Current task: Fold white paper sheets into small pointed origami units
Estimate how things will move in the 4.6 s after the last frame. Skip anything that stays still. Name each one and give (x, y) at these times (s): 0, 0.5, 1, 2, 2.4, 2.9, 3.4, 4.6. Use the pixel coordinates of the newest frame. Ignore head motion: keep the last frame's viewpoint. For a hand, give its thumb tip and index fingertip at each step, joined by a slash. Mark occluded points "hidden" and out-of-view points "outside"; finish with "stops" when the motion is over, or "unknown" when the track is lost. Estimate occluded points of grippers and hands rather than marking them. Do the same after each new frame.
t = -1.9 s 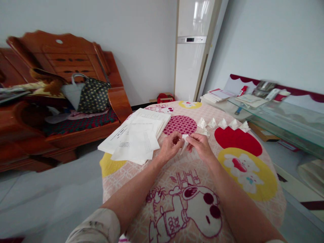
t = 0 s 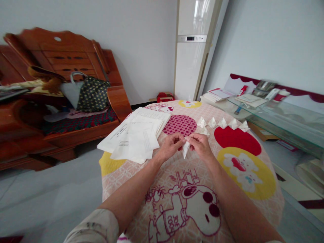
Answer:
small folded white paper: (186, 148) (188, 143) (185, 136) (184, 140) (185, 140) stops
left hand: (187, 140)/(183, 144) (185, 141)/(180, 147) (178, 136)/(175, 139) (186, 143)/(183, 137) (186, 140)/(181, 136) (186, 139)/(183, 140) (187, 140)/(185, 141) (186, 139)/(183, 143)
right hand: (186, 138)/(189, 145) (194, 132)/(196, 138) (195, 135)/(194, 136) (187, 138)/(185, 136) (188, 137)/(187, 139) (187, 137)/(188, 139) (188, 139)/(190, 141) (186, 138)/(187, 142)

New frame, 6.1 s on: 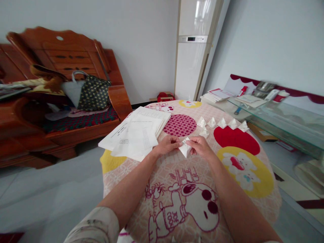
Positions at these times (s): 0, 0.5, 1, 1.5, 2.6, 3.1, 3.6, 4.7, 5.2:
left hand: (184, 145)/(178, 148) (182, 141)/(181, 142) (182, 142)/(183, 146) (182, 142)/(181, 147) (179, 135)/(177, 141) (179, 136)/(176, 142) (181, 140)/(179, 146) (182, 146)/(179, 148) (184, 145)/(179, 149)

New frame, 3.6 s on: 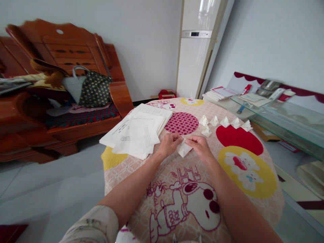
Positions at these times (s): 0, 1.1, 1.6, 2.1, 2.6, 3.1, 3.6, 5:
small folded white paper: (184, 148) (191, 146) (190, 146) (185, 152) (185, 152) (186, 153) (184, 153) (183, 152)
left hand: (183, 139)/(181, 144) (184, 145)/(181, 146) (186, 143)/(181, 147) (178, 152)/(174, 156) (179, 151)/(185, 150) (182, 155)/(186, 151) (181, 155)/(187, 152) (177, 150)/(186, 150)
right hand: (185, 141)/(188, 146) (193, 140)/(194, 142) (192, 140)/(193, 142) (187, 146)/(190, 151) (187, 145)/(189, 149) (189, 150)/(188, 151) (187, 158)/(187, 158) (191, 159)/(184, 164)

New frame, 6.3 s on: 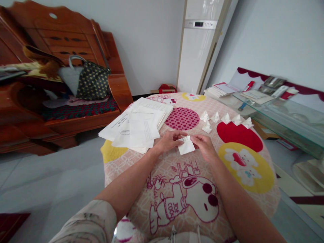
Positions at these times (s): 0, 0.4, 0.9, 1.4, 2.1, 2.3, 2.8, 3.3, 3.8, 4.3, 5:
left hand: (184, 144)/(187, 136) (185, 139)/(185, 131) (184, 141)/(188, 137) (187, 148)/(190, 148) (190, 149)/(191, 148) (191, 149)/(190, 148) (192, 149)/(191, 150) (192, 149)/(192, 148) (187, 147)/(188, 150) (185, 146)/(186, 148) (179, 147)/(178, 150)
right hand: (190, 139)/(189, 141) (186, 151)/(189, 155) (191, 142)/(195, 146) (191, 146)/(192, 150) (192, 146)/(192, 150) (192, 146)/(192, 150) (192, 145)/(192, 150) (192, 146)/(192, 150) (194, 145)/(195, 150) (194, 149)/(194, 152) (193, 149)/(195, 154)

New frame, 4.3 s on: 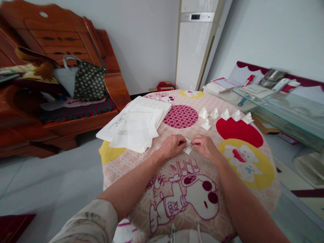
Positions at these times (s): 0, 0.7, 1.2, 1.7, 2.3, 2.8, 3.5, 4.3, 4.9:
left hand: (184, 144)/(185, 146) (178, 145)/(177, 148) (177, 144)/(175, 147) (179, 142)/(182, 143) (183, 146)/(189, 149) (182, 146)/(189, 149) (183, 146)/(189, 149) (176, 146)/(184, 148) (176, 144)/(183, 147)

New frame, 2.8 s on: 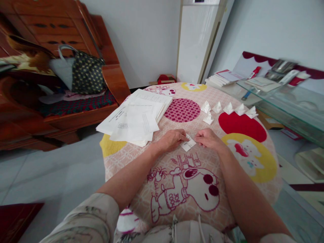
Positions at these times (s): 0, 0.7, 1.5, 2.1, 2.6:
left hand: (184, 140)/(190, 143) (184, 140)/(190, 144) (177, 140)/(185, 142) (177, 138)/(184, 142) (179, 140)/(184, 142)

